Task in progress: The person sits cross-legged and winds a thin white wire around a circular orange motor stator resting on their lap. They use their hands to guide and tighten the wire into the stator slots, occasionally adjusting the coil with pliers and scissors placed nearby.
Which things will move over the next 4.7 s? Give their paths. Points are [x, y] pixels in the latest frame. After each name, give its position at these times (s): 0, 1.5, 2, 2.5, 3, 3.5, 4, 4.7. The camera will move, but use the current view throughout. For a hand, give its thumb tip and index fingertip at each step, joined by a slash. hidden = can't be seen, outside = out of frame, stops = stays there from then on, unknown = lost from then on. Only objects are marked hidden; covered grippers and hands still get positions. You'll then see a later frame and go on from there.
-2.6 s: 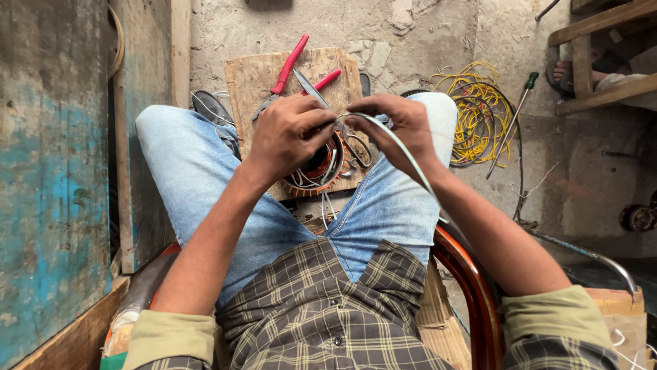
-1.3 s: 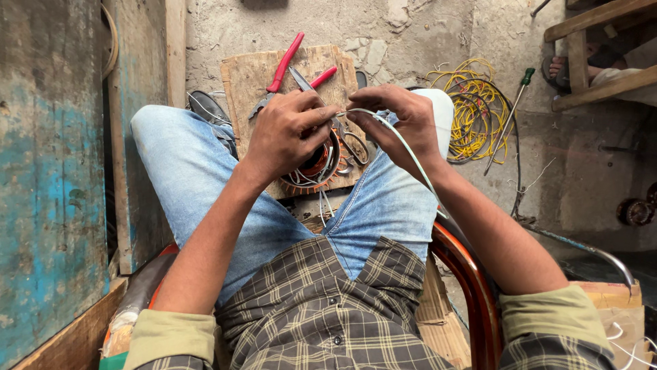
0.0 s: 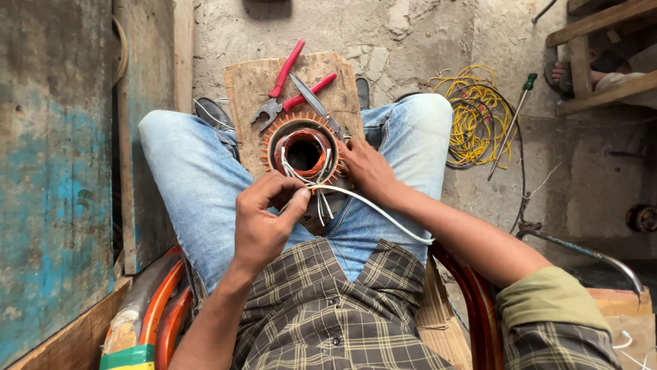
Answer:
metal scissors: [326, 117] [342, 219] [339, 237] [440, 167] [333, 119] stops
long white insulation sleeve: [372, 205] [369, 182] [369, 203] [237, 225] [305, 268] [323, 255] stops
thin copper lead wire: hidden [336, 109] [336, 109] [336, 109] [336, 109] [347, 122] [361, 138] [344, 171]
left hand: [305, 193]/[303, 192] [301, 198]/[302, 193] [296, 216]/[297, 213] [82, 258]/[97, 274] [172, 259]/[166, 266] [281, 173]/[279, 161] [330, 148]/[335, 136] [333, 194]/[341, 170]
right hand: [344, 167]/[333, 133] [349, 274]/[346, 226] [371, 287]/[342, 258] [445, 214]/[450, 176] [344, 162]/[340, 125] [425, 124]/[420, 89] [372, 154]/[380, 143] [350, 180]/[351, 166]

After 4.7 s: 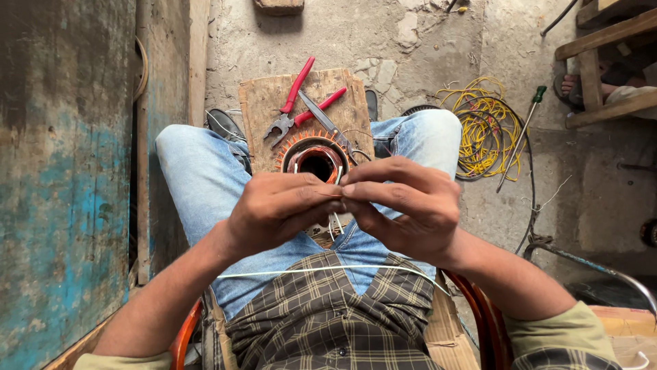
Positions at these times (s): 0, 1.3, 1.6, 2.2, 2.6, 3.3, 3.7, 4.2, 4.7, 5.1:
short white insulation sleeve: hidden [334, 182] [328, 178] [315, 170] [303, 149] [300, 147] hidden hidden hidden [321, 144]
thin copper lead wire: [343, 188] [344, 185] [340, 179] [333, 168] [325, 149] [319, 144] [316, 143] hidden hidden hidden
left hand: [332, 209]/[340, 187] [318, 189]/[327, 176] [315, 183]/[321, 167] [308, 181]/[313, 162] [292, 169]/[300, 151] [287, 167]/[295, 150] [293, 161]/[298, 145] [294, 153]/[301, 138] [298, 152]/[305, 140] [305, 149]/[313, 139]
right hand: [349, 197]/[349, 185] [357, 187]/[359, 184] [340, 187]/[341, 170] [347, 169]/[350, 154] [337, 156]/[342, 145] [333, 153]/[338, 140] [331, 145]/[332, 127] [323, 151]/[323, 132] [323, 150]/[321, 139] [328, 150]/[327, 140]

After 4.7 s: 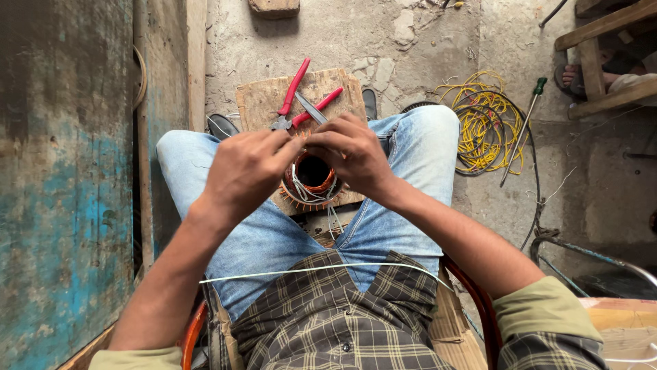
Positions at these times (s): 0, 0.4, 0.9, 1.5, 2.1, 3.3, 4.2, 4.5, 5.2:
short white insulation sleeve: hidden [312, 144] [313, 141] [312, 143] hidden hidden [316, 109] [308, 109] [320, 108]
left hand: [288, 152]/[295, 141] [296, 149]/[303, 139] [296, 149]/[303, 137] [298, 149]/[301, 142] [310, 148]/[310, 134] [311, 139]/[304, 137] [312, 88]/[293, 79] [302, 69]/[306, 55] [319, 54]/[324, 42]
right hand: [314, 150]/[311, 139] [319, 150]/[317, 140] [320, 152]/[319, 139] [321, 155]/[314, 141] [319, 155]/[321, 140] [323, 144]/[323, 136] [316, 128]/[319, 117] [315, 130]/[318, 120] [324, 130]/[325, 124]

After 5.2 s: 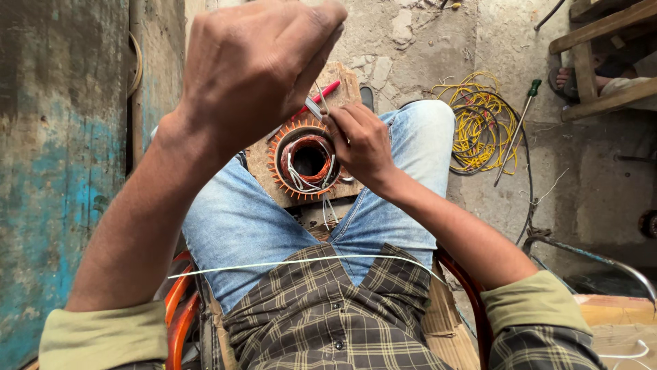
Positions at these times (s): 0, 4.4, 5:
short white insulation sleeve: [321, 97] [318, 84] [327, 84]
thin copper lead wire: [315, 82] [318, 51] [321, 49]
right hand: [324, 120]/[326, 113] [312, 121]/[317, 116] [325, 105]/[329, 104]

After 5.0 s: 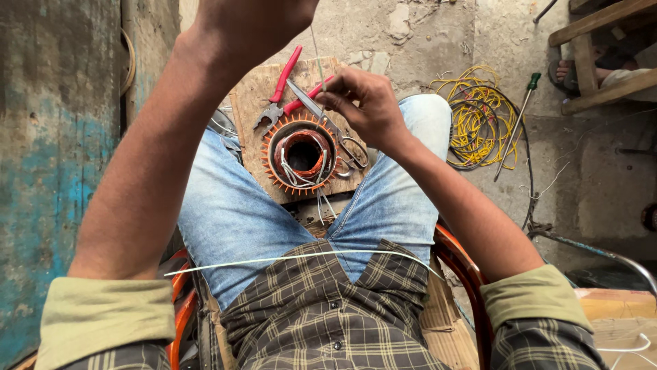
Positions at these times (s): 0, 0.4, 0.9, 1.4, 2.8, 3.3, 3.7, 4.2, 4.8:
short white insulation sleeve: [321, 76] [323, 77] [351, 86] hidden hidden [355, 116] stops
thin copper lead wire: [314, 41] [326, 31] [379, 58] hidden hidden hidden hidden hidden hidden
right hand: [319, 97]/[323, 96] [319, 103]/[321, 101] [339, 96]/[337, 95] [343, 114]/[333, 103] [342, 127]/[346, 119] [354, 124]/[344, 114] [344, 127]/[343, 116] [356, 129]/[347, 115] [344, 127]/[342, 116]

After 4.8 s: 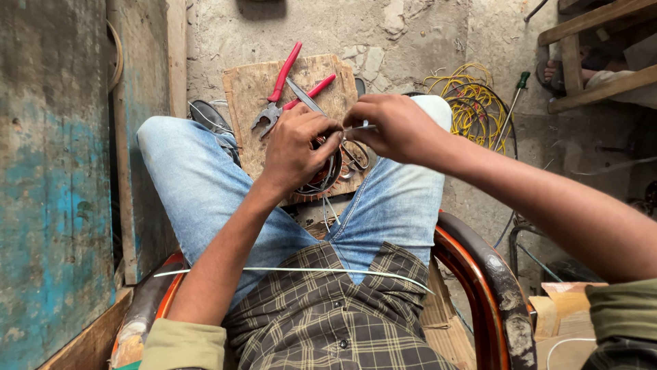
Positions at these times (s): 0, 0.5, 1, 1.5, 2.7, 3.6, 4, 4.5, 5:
short white insulation sleeve: [362, 127] hidden hidden hidden [368, 103] [328, 104] [324, 114] stops
left hand: [340, 135]/[338, 130] [339, 134]/[336, 129] [339, 132]/[333, 130] [336, 133]/[334, 127] [334, 127]/[331, 122] [362, 20]/[342, 76] [347, 3]/[334, 73] outside/[331, 60] [362, 1]/[337, 66]
right hand: [353, 138]/[350, 126] [355, 134]/[354, 124] [363, 137]/[353, 124] [350, 132]/[352, 126] [341, 122]/[340, 113] [323, 125]/[326, 118] [324, 138]/[327, 130] [316, 140]/[320, 127] [315, 138]/[319, 127]

